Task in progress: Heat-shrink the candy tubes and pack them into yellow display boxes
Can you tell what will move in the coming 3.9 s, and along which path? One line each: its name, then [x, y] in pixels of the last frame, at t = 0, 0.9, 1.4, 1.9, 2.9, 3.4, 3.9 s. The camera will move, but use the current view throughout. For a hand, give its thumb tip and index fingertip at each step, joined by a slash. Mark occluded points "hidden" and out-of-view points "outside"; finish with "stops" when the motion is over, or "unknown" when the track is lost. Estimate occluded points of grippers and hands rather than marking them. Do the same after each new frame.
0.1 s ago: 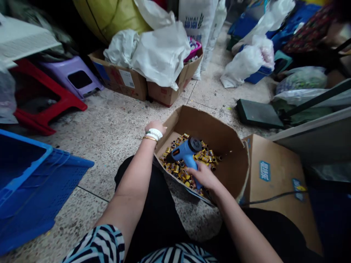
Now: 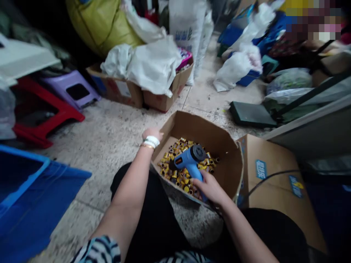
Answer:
blue heat gun: [189, 159] [256, 178] [209, 169] [264, 175] [267, 186] [269, 193] [218, 163]
open cardboard box of candy tubes: [196, 157] [229, 184] [220, 181] [187, 165] [180, 165] [182, 150] [170, 174]
left hand: [165, 138]/[157, 139] [203, 158]/[185, 162] [186, 156]/[171, 160] [162, 141]/[157, 138] [197, 118]/[192, 115] [196, 153]/[187, 155] [184, 236]/[185, 231]
right hand: [192, 184]/[193, 182] [250, 205]/[252, 207] [210, 196]/[210, 192] [253, 198]/[252, 197] unknown

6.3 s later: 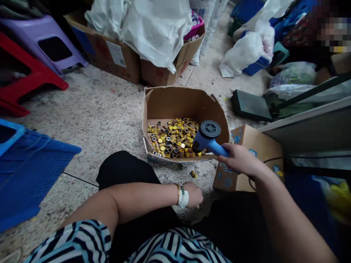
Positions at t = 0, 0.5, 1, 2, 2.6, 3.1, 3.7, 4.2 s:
blue heat gun: [207, 138] [212, 135] [237, 147] [331, 172] [298, 187] [276, 187] [235, 136] hidden
open cardboard box of candy tubes: [182, 126] [182, 126] [182, 126] [200, 151] [194, 153] [200, 163] [199, 159] [204, 147]
right hand: [215, 156]/[217, 154] [221, 162]/[221, 155] [237, 169]/[237, 162] [315, 204]/[314, 194] [292, 220]/[285, 212] [271, 221]/[270, 216] [232, 160]/[232, 156] unknown

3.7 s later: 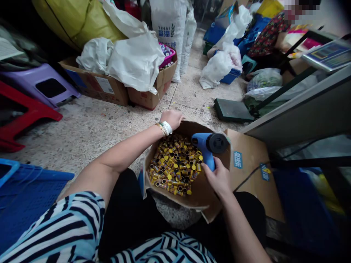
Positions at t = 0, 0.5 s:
open cardboard box of candy tubes: [184, 168] [185, 157]
left hand: [184, 118]/[178, 119] [141, 197]/[148, 171]

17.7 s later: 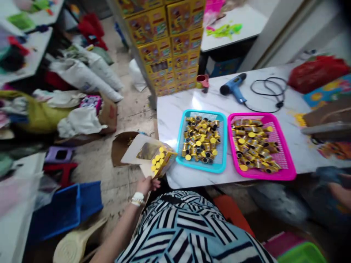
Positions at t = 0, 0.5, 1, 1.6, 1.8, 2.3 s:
open yellow display box: [156, 159] [158, 162] [146, 166] [152, 169] [154, 168] [167, 173]
left hand: [153, 178]/[157, 180] [160, 182]/[162, 185] [147, 190]/[145, 175] [141, 170]/[150, 159] [143, 168]/[151, 159] [160, 171]/[163, 162]

